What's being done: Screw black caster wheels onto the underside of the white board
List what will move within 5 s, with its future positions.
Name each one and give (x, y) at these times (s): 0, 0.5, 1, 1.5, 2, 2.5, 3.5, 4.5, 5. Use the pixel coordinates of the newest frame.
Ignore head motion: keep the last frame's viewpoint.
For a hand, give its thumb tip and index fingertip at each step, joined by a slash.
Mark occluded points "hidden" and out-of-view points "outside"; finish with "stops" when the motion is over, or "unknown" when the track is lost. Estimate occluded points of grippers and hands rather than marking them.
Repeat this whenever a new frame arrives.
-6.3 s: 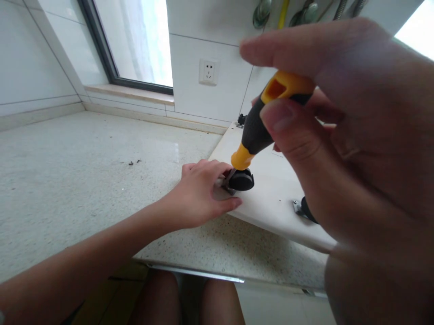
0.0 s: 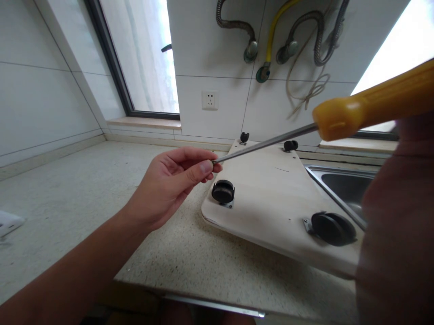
yellow and black screwdriver: hidden hidden (297, 142) (268, 152) (264, 152) (263, 155) (255, 160) (256, 165) (255, 161)
small metal screw: (214, 162) (233, 174) (259, 190) (244, 202) (241, 202) (239, 203) (238, 209) stops
left hand: (222, 163)/(215, 156) (222, 170)/(216, 145) (227, 193)/(227, 179) (225, 196)/(221, 184) (225, 196)/(222, 185) (226, 196)/(220, 184) (218, 200)/(217, 188) (217, 203)/(217, 189) (217, 204)/(217, 190)

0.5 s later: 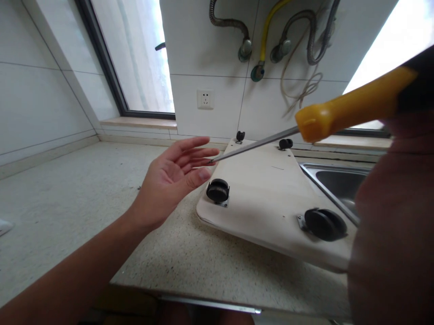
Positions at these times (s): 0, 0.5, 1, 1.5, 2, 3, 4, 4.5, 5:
yellow and black screwdriver: hidden (286, 139) (259, 150) (256, 150) (255, 153) (247, 158) (248, 163) (247, 159) (254, 170)
small metal screw: (224, 173) (249, 188) (236, 201) (233, 201) (232, 202) (231, 207) (232, 208) (231, 208) hidden
left hand: (215, 169)/(209, 144) (222, 192)/(222, 178) (220, 196)/(217, 184) (220, 195)/(217, 184) (220, 195)/(215, 183) (213, 199)/(212, 187) (213, 202)/(212, 188) stops

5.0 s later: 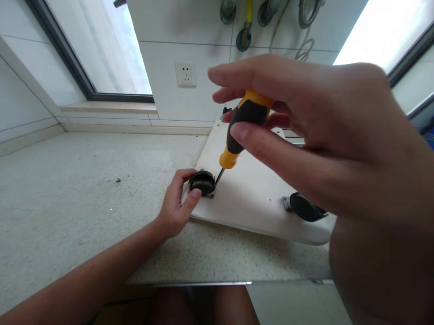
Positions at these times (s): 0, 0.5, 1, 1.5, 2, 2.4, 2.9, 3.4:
yellow and black screwdriver: (237, 139) (228, 140) (227, 141) (232, 135) (233, 133) (272, 127) (242, 141) (223, 155)
right hand: (237, 130)/(208, 100) (224, 138)/(197, 109) (227, 149)/(205, 121) (217, 132)/(205, 99) (216, 131)/(232, 118) (244, 77)/(274, 93) (210, 116)/(227, 117) (184, 155)/(217, 144)

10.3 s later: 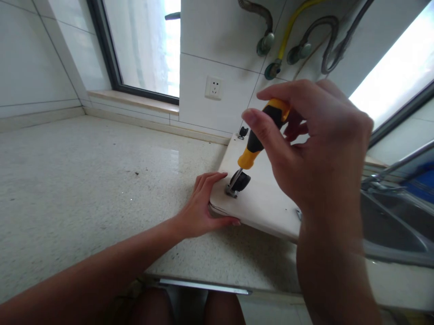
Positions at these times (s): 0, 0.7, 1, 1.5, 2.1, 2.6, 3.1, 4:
yellow and black screwdriver: (256, 141) (257, 142) (257, 144) (267, 153) (255, 145) (253, 149) (263, 153) (259, 147)
left hand: (239, 227)/(228, 175) (239, 225)/(228, 178) (239, 225)/(229, 183) (239, 226)/(229, 188) stops
right hand: (253, 114)/(255, 99) (269, 124)/(259, 92) (272, 123)/(249, 91) (270, 119)/(254, 111) (268, 138)/(245, 87) (268, 131)/(258, 105) (266, 114)/(272, 116) (277, 118)/(252, 104)

